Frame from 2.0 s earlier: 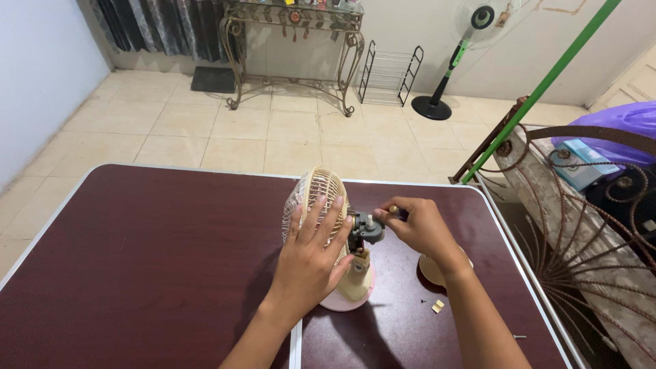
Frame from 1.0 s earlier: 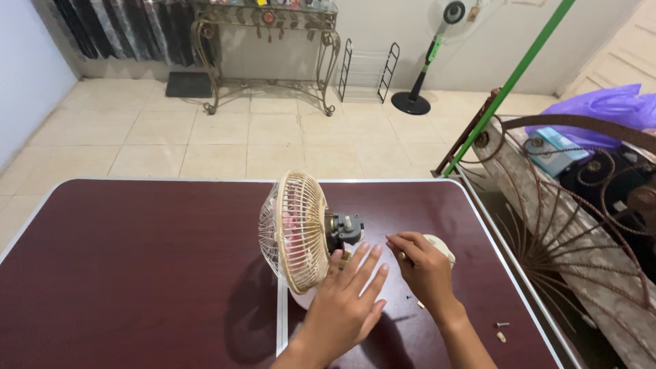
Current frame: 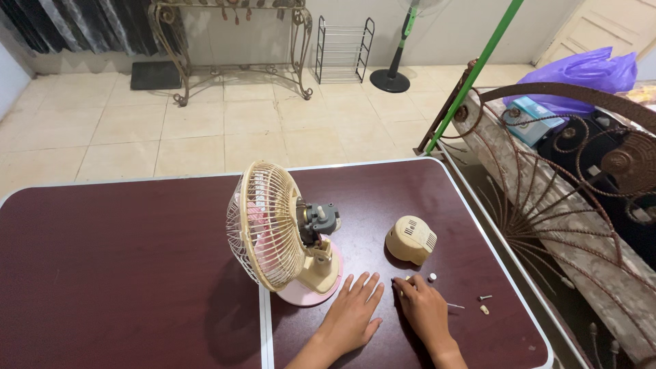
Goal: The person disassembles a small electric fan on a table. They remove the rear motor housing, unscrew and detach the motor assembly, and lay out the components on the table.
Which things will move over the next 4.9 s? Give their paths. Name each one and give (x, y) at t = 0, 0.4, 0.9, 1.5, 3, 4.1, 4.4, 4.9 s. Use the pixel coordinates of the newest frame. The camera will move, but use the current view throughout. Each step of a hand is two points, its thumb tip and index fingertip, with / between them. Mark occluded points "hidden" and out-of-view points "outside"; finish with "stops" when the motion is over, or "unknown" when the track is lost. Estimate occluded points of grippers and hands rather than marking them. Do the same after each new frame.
purple-handled screwdriver: (449, 304) (449, 310) (445, 317) (409, 320) (352, 304) (312, 233) (315, 229) (319, 226)
left hand: (379, 323)/(381, 285) (378, 324)/(380, 288) (365, 317)/(367, 283) (325, 304)/(336, 278) (315, 305)/(319, 282) (293, 262)/(270, 216) stops
right hand: (400, 289)/(397, 280) (400, 291)/(397, 279) (390, 291)/(394, 283) (359, 294)/(361, 286) (332, 282)/(343, 264) (315, 232)/(327, 207) (318, 226)/(326, 207) (316, 215)/(324, 193)

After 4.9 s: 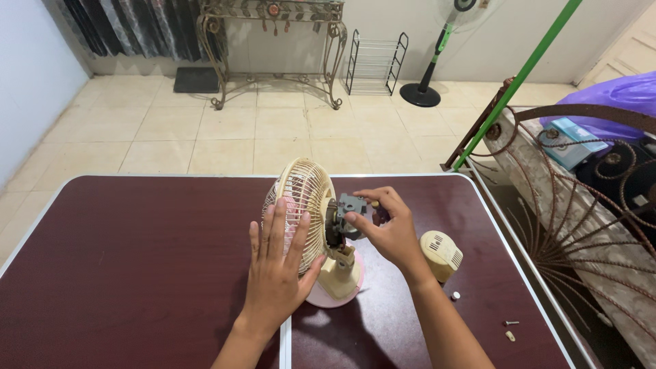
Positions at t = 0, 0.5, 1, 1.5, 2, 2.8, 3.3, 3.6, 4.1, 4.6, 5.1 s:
purple-handled screwdriver: (381, 212) (410, 227) (470, 292) (466, 309) (469, 308) (445, 321) stops
gray gearbox cover: (355, 208) (380, 216) (402, 275) (407, 302) stops
white and metal oscillation shaft: hidden (347, 214) (347, 214) (347, 214) (347, 214) (347, 214) (347, 214) (347, 214) (347, 214) (349, 211) (365, 201)
left hand: (323, 260)/(306, 215) (348, 271)/(333, 228) (393, 319)/(400, 279) (391, 335)/(396, 298) (387, 335)/(393, 296) (398, 335)/(402, 290) (397, 314)/(402, 267) (373, 288)/(372, 242) (317, 265)/(306, 219) (313, 268)/(299, 220) (325, 270)/(313, 221)
right hand: (346, 216)/(355, 196) (371, 235)/(386, 207) (402, 289)/(410, 265) (401, 315)/(413, 292) (421, 309)/(414, 289) (416, 310)/(420, 283) (413, 283)/(419, 259) (395, 255)/(400, 235) (348, 227)/(353, 210) (344, 217)/(349, 212) (360, 205)/(363, 198)

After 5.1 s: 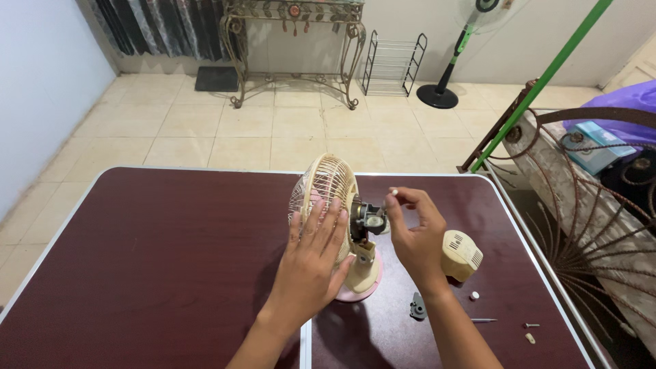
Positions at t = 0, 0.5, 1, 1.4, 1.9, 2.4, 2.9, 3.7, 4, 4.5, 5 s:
white and metal oscillation shaft: (392, 197) (425, 212) (462, 239) (456, 274) hidden hidden hidden hidden hidden hidden hidden
left hand: (353, 261)/(344, 212) (404, 260)/(402, 215) (443, 271)/(451, 228) (443, 289)/(452, 251) (438, 296)/(448, 260) (437, 296)/(447, 258) (428, 278)/(440, 238) (388, 255)/(391, 208) (373, 249)/(364, 194) (365, 246)/(359, 205) (367, 245)/(359, 202)
right hand: (389, 199)/(392, 192) (430, 209)/(435, 202) (461, 242)/(464, 235) (458, 279)/(457, 270) (455, 283)/(455, 276) (453, 278)/(455, 271) (436, 257)/(442, 244) (398, 230)/(401, 219) (383, 221)/(385, 212) (381, 225)/(378, 215) (377, 214)/(381, 208)

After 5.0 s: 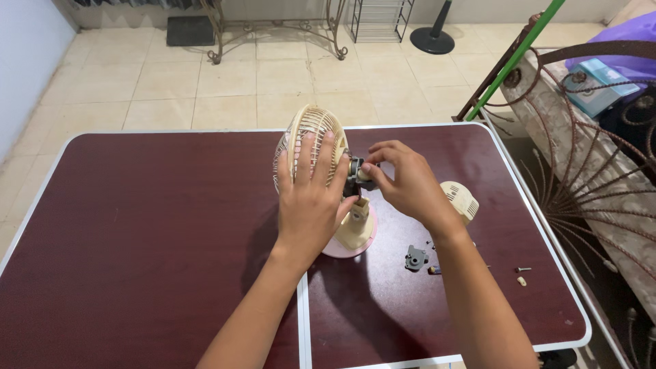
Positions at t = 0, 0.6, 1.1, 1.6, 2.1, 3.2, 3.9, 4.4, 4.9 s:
purple-handled screwdriver: (438, 271) (438, 271) (438, 271) (438, 271) (438, 271) (438, 271) (438, 271) (458, 266) (476, 242)
small white plastic gear: (365, 171) (399, 171) (439, 212) (449, 229) (448, 231) (439, 234) stops
left hand: (356, 202)/(346, 155) (388, 196)/(383, 154) (421, 228)/(440, 197) (432, 243)/(446, 217) (433, 247)/(445, 222) (427, 251)/(438, 223) (421, 266)/(432, 239) (430, 272)/(443, 246) (431, 261)/(444, 232)
right hand: (366, 167)/(369, 162) (403, 170)/(407, 163) (436, 216)/(438, 212) (449, 230)/(452, 225) (449, 234)/(450, 230) (433, 245)/(435, 238) (449, 257)/(450, 245) (458, 271)/(455, 259) (471, 252)/(470, 238)

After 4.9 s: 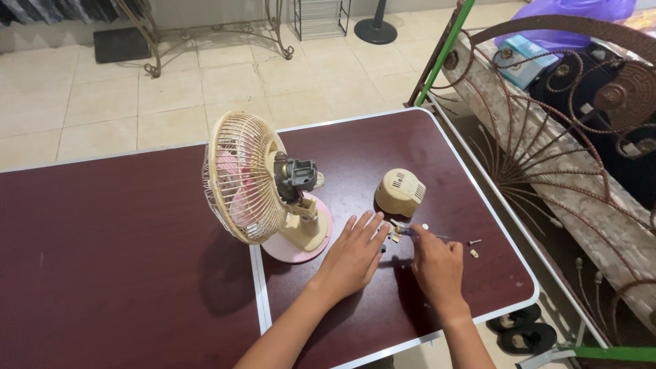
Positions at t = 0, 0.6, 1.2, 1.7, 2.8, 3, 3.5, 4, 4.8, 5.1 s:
small cream and pink desk fan: (265, 188) (265, 188) (259, 186) (249, 189) (249, 211) (251, 211) (244, 218) (248, 222) (252, 230) (254, 229)
purple-handled screwdriver: (412, 232) (370, 210) (349, 213) (334, 231) (344, 221) (343, 222) (337, 223) (334, 225) (323, 220) (322, 221)
left hand: (378, 256)/(386, 225) (338, 214)/(343, 178) (302, 198)/(310, 160) (284, 197)/(293, 159) (256, 187)/(245, 159) (245, 189)/(237, 161) (228, 199)/(221, 175) (219, 209)/(215, 185) (218, 220)/(205, 200) (222, 222)/(207, 197)
right hand: (416, 240)/(413, 226) (372, 231)/(373, 222) (353, 226)/(351, 210) (321, 230)/(336, 206) (332, 220)/(331, 199) (332, 220)/(330, 197) (325, 214)/(324, 196) (324, 214)/(322, 196) (315, 213)/(312, 195) (308, 216)/(312, 200)

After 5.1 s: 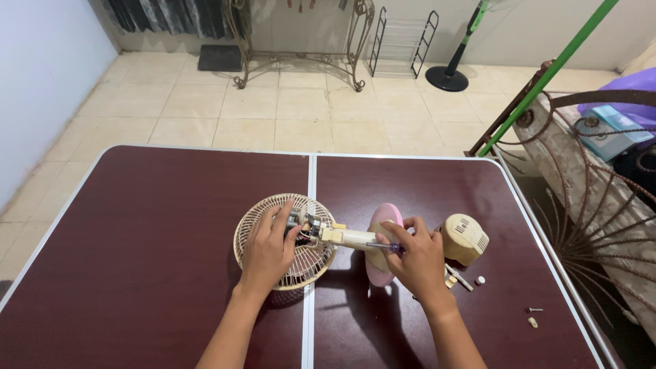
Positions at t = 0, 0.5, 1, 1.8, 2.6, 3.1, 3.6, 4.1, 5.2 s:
purple-handled screwdriver: (390, 247) (380, 240) (351, 228) (339, 225) stops
left hand: (299, 227)/(291, 202) (299, 229)/(294, 201) (300, 230)/(302, 203) (302, 231)/(303, 205) stops
right hand: (377, 240)/(384, 225) (367, 250)/(384, 220) (359, 237)/(354, 225) (349, 232)/(343, 221) stops

